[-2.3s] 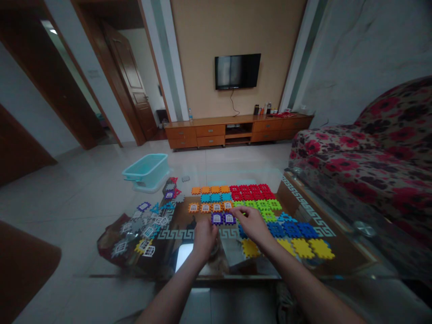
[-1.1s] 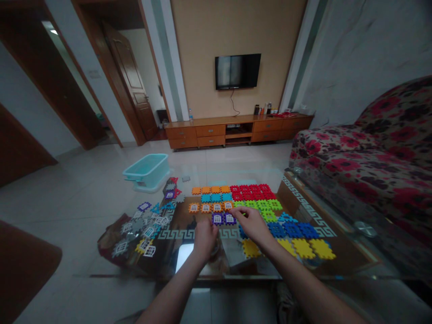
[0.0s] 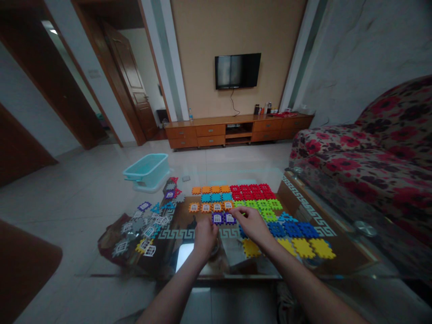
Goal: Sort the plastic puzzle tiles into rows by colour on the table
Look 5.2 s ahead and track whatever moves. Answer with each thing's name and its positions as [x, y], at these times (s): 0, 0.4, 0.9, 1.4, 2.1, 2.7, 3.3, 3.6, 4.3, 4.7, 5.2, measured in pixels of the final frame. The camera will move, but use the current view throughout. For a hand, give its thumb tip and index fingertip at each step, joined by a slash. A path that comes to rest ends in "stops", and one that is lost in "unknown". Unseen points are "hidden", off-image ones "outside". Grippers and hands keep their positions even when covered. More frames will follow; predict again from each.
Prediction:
purple puzzle tile with white window: [144, 206] [144, 206] [144, 206] [144, 206] [144, 206] [144, 207] [187, 209] [210, 220] [215, 222] [222, 216] [221, 213]
left hand: [212, 226]/[214, 229] [213, 226]/[213, 228] [210, 228]/[209, 228] [175, 213]/[171, 209] [157, 214]/[147, 212] [156, 211]/[149, 214] [189, 211]/[183, 208] [211, 221]/[209, 220] [210, 224]/[213, 217] [177, 207]/[175, 200] [176, 206]/[171, 197]
right hand: [232, 209]/[228, 211] [232, 210]/[228, 212] [232, 210]/[228, 214] [225, 237]/[225, 239] [227, 235]/[228, 239] [228, 234]/[230, 238] [226, 231]/[225, 232] [221, 226]/[219, 219] [222, 219]/[222, 220] [227, 218]/[228, 217] [227, 216]/[228, 216]

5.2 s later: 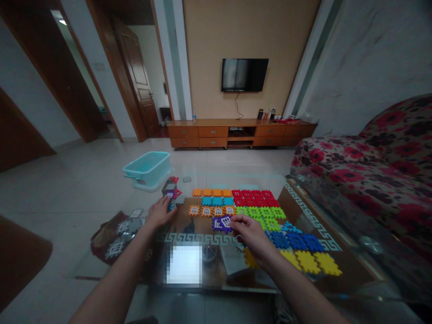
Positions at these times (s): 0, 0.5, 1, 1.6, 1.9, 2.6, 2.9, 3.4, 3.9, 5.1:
purple puzzle tile with white window: [226, 221] [226, 221] [227, 220] [233, 224] [237, 219] [242, 230] [239, 231] [234, 235] [229, 235] [226, 232]
purple puzzle tile with white window: [169, 194] [163, 199] [163, 198] [183, 193] [216, 206] [235, 229] [238, 231] [234, 234] [230, 235] [226, 232]
left hand: [174, 207]/[170, 198] [173, 206]/[170, 200] [172, 206]/[169, 199] [191, 210]/[190, 193] [213, 236]/[221, 213] [220, 259]/[239, 241] [231, 255]/[235, 225] [229, 237]/[227, 235] [228, 235]/[222, 233] [229, 238]/[222, 227]
right hand: [229, 222]/[231, 223] [230, 223]/[231, 222] [230, 222]/[230, 222] [234, 226]/[235, 219] [238, 222]/[238, 211] [238, 216]/[234, 213] [235, 219]/[232, 212] [234, 222]/[227, 216] [228, 224]/[223, 218] [228, 247]/[220, 224]

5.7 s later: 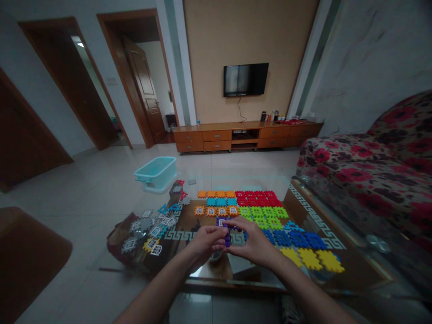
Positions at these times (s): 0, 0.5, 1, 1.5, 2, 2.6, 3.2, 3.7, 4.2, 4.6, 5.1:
purple puzzle tile with white window: [227, 237] [226, 237] [219, 223] [219, 222] [220, 221] hidden hidden hidden hidden hidden hidden
purple puzzle tile with white window: [227, 236] [226, 236] [220, 222] [221, 222] [221, 220] [226, 219] stops
left hand: [228, 230]/[230, 235] [228, 231]/[229, 234] [218, 221]/[219, 217] [219, 221]/[218, 214] [219, 221]/[216, 213] [218, 230]/[217, 230] stops
right hand: [227, 248]/[223, 224] [225, 250]/[222, 224] [222, 233]/[223, 226] [222, 234]/[221, 230] [224, 231]/[223, 228] [235, 228]/[235, 219] [234, 229]/[233, 221] stops

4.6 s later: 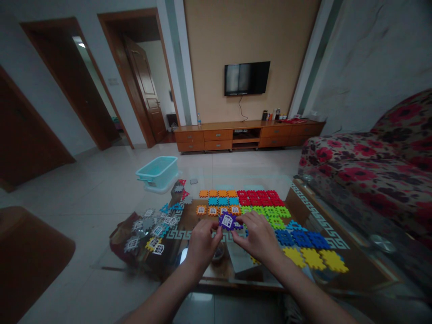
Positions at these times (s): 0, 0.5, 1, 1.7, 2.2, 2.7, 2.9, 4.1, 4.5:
purple puzzle tile with white window: [227, 221] [227, 221] [226, 221] [205, 218] [211, 222] stops
left hand: [219, 228]/[220, 228] [218, 229]/[220, 230] [217, 228]/[219, 230] [201, 224]/[202, 229] [206, 228]/[207, 233] [205, 229]/[206, 232] [206, 229]/[206, 232] [213, 230]/[217, 226] [214, 228]/[217, 227]

